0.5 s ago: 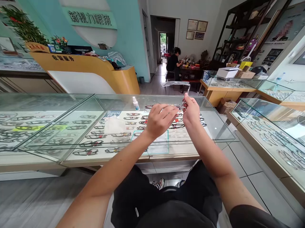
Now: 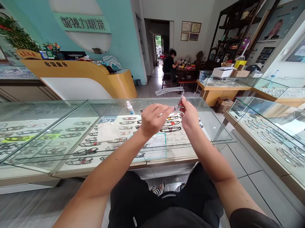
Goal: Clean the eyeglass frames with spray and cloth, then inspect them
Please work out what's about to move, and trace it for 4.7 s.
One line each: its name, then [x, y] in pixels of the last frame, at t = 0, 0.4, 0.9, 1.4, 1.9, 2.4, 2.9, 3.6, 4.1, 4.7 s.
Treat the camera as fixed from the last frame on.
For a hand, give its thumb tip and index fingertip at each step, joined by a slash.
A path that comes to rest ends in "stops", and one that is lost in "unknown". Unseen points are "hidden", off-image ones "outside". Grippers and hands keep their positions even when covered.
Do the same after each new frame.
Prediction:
clear-framed eyeglasses: [179, 100] [167, 92] [165, 72] [159, 69] [163, 71] stops
left hand: [169, 110]/[173, 110] [153, 91]/[152, 91] [147, 68]/[145, 66] [142, 68]/[141, 63] [157, 77]/[146, 68] [157, 76]/[146, 70] [159, 78]/[150, 72] [160, 80]/[149, 71] [161, 80]/[150, 71] [160, 79]/[147, 69]
right hand: [181, 96]/[181, 104] [184, 105]/[186, 96] [184, 73]/[180, 69] [178, 70]/[173, 66] [180, 71]/[176, 66] [169, 78]/[173, 69] [170, 78]/[175, 67] [171, 80]/[175, 66] [171, 79]/[176, 65] [168, 78]/[172, 65]

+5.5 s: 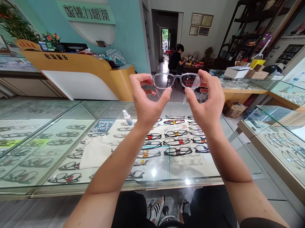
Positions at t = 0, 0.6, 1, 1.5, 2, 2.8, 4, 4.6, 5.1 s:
clear-framed eyeglasses: [176, 81] [177, 82] [176, 81] [174, 80] [171, 81] [171, 81] [173, 87] [175, 93] [173, 95]
left hand: [172, 90]/[151, 76] [172, 89]/[153, 79] [171, 91]/[150, 75] [169, 93]/[150, 73] [168, 92]/[145, 75] [168, 91]/[146, 72] [170, 94]/[155, 74] [175, 100]/[170, 81] [178, 105]/[169, 81]
right hand: [188, 90]/[196, 70] [187, 91]/[194, 72] [186, 90]/[192, 71] [184, 91]/[193, 67] [183, 92]/[192, 67] [192, 84]/[191, 72] [192, 85]/[191, 90] [182, 99]/[183, 101] [182, 101]/[183, 103]

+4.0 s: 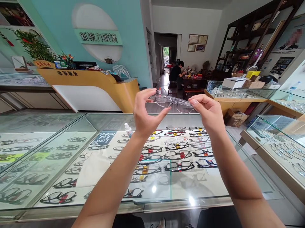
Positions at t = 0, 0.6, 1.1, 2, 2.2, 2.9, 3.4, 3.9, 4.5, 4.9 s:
clear-framed eyeglasses: [174, 103] [175, 108] [174, 111] [160, 127] [159, 129] [157, 136] hidden hidden hidden hidden
cream cleaning cloth: [94, 168] [94, 168] [94, 168] [94, 168] [94, 168] hidden hidden [86, 190] outside [101, 226]
left hand: [171, 109]/[157, 92] [176, 115]/[170, 99] [179, 119]/[170, 98] [166, 134]/[164, 135] [163, 137]/[161, 137] [153, 143]/[152, 141] [138, 141]/[133, 141] [111, 169]/[103, 169] [94, 179]/[93, 176] [87, 185]/[83, 190]
right hand: [191, 101]/[191, 105] [183, 114]/[183, 115] [183, 116]/[184, 118] [164, 135]/[162, 136] [160, 145]/[159, 142] [178, 134]/[188, 143] [177, 136]/[188, 144] [175, 139]/[185, 146] [116, 202]/[125, 183] [132, 193]/[152, 186]

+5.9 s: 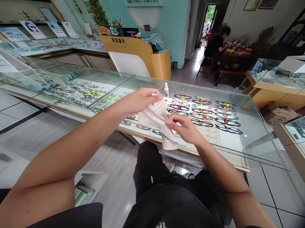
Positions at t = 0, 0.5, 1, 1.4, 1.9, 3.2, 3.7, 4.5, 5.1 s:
cream cleaning cloth: [158, 122] [168, 124] [174, 125] [173, 127] [166, 135] [164, 141] [171, 135] [179, 133] [161, 103]
left hand: [165, 98]/[161, 102] [165, 99]/[159, 104] [161, 114]/[162, 107] [163, 110]/[154, 114] [177, 114]/[165, 119] [160, 132]/[168, 129] [155, 128]/[158, 126] [192, 119]/[183, 117] [153, 73]/[146, 80]
right hand: [164, 121]/[171, 129] [176, 106]/[182, 119] [186, 110]/[183, 112] [190, 126]/[185, 122] [168, 130]/[171, 132] [176, 139]/[188, 137] [184, 130]/[185, 130] [186, 122]/[187, 107] [187, 107]/[191, 113]

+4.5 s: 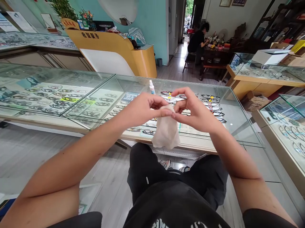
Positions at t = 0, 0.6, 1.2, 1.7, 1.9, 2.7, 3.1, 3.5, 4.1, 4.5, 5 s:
cream cleaning cloth: [166, 130] [146, 102] [129, 97] [133, 109] [132, 112] [133, 117] [129, 119] [130, 116] [129, 115] [132, 122] [127, 124]
left hand: [176, 114]/[168, 113] [126, 69]/[121, 77] [64, 74]/[75, 84] [95, 96]/[95, 102] [111, 105]/[108, 110] [115, 111]/[113, 116] [119, 110]/[117, 117] [120, 108]/[119, 117] [125, 113]/[120, 112] [117, 110]/[117, 110] [112, 107]/[113, 110]
right hand: [171, 118]/[170, 102] [171, 103]/[176, 108] [149, 74]/[163, 87] [141, 86]/[147, 93] [142, 99]/[144, 101] [125, 100]/[130, 100] [131, 115]/[130, 116] [132, 115]/[131, 115] [125, 122]/[126, 122] [136, 112]/[129, 107] [137, 119]/[139, 117]

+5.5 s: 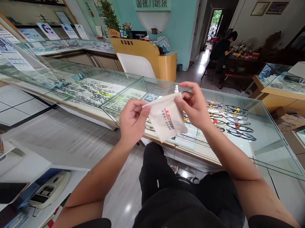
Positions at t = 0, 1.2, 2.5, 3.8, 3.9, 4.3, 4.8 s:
clear-framed eyeglasses: hidden hidden [191, 99] [221, 96] [221, 95] [211, 91] [218, 93]
cream cleaning cloth: [166, 117] [162, 119] [156, 117] stops
left hand: [152, 106]/[148, 107] [155, 100]/[153, 104] [190, 100]/[189, 101] [221, 99]/[216, 99] [219, 96]/[213, 97] [212, 89]/[206, 92] [217, 95]/[214, 96]
right hand: [174, 100]/[175, 93] [176, 114]/[178, 118] [221, 104]/[222, 107] [225, 98]/[221, 103] [226, 98]/[223, 103] [225, 99]/[224, 105] [216, 107]/[216, 96]

